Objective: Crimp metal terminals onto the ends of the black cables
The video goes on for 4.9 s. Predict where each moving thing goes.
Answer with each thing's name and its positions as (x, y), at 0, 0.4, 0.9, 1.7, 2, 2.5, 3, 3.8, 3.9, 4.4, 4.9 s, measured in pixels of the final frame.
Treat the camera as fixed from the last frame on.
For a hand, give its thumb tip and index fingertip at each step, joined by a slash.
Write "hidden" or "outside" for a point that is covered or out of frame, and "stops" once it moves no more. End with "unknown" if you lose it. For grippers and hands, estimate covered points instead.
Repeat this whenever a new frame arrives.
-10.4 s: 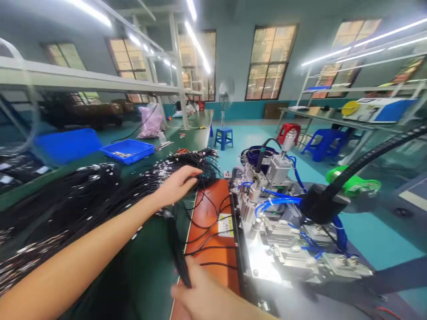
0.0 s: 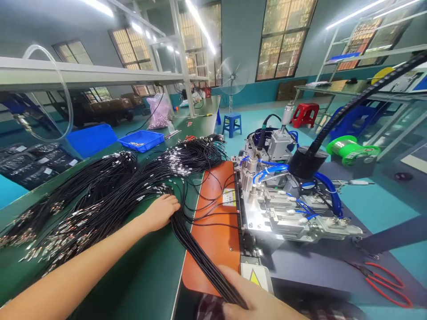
bundle of black cables: (179, 222) (175, 224) (183, 209) stops
single black cable: hidden hidden hidden (256, 278) (281, 274) (268, 247) (271, 246) (281, 252) (281, 252) (276, 251) (271, 248)
left hand: (172, 214)/(177, 213) (167, 222)/(182, 212) (220, 292)/(234, 276) (237, 276)/(252, 273) (274, 281)/(284, 280) (273, 250)/(272, 262) (275, 249)/(273, 265) (288, 260)/(283, 266) (286, 259)/(283, 266) (284, 255)/(274, 260) (278, 251)/(271, 256)
right hand: (226, 311)/(209, 275) outside/(221, 278) outside/(243, 314) (286, 312)/(280, 287) (294, 274)/(286, 267) (286, 243)/(281, 247) (285, 239)/(283, 247) (297, 245)/(293, 254) (296, 248)/(294, 259) (284, 251)/(286, 260) (277, 251)/(278, 260)

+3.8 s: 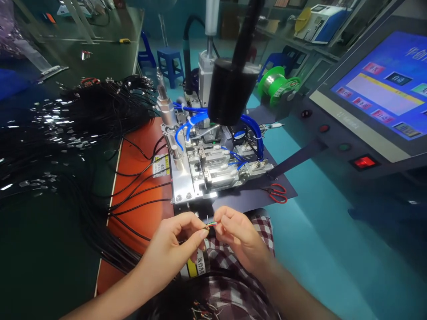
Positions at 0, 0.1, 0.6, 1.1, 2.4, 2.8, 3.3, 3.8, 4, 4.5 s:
single black cable: (206, 227) (205, 226) (202, 224) (197, 223) (198, 228) (199, 228) (199, 228) (205, 241) (203, 234) (202, 233)
left hand: (212, 232)/(208, 240) (210, 232)/(207, 239) (209, 227)/(200, 235) (203, 225)/(198, 231) (200, 223)/(203, 222) (202, 224)/(203, 223) (201, 224)/(200, 222) (207, 240)/(205, 244) (204, 233)/(201, 239) (204, 231)/(201, 237)
right hand: (219, 215)/(217, 222) (218, 219)/(218, 227) (209, 223)/(212, 229) (202, 226)/(204, 233) (201, 234)/(205, 244) (209, 224)/(210, 229) (206, 226)/(207, 233) (205, 231)/(210, 240) (210, 223)/(209, 232) (208, 230)/(208, 234)

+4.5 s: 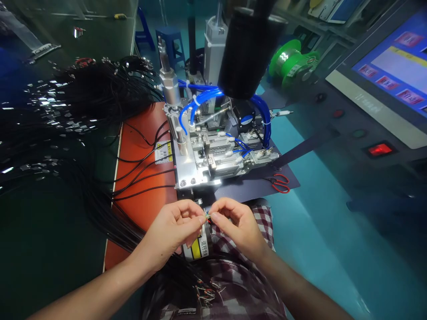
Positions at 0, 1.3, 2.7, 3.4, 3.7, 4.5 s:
single black cable: (206, 217) (207, 215) (205, 215) (198, 203) stops
left hand: (207, 215)/(204, 221) (206, 216)/(206, 215) (206, 216)/(204, 222) (191, 211)/(200, 209) (182, 215)/(202, 208) (183, 214)/(201, 206)
right hand: (211, 214)/(212, 218) (210, 211)/(212, 217) (210, 214)/(210, 221) (205, 199)/(207, 205) stops

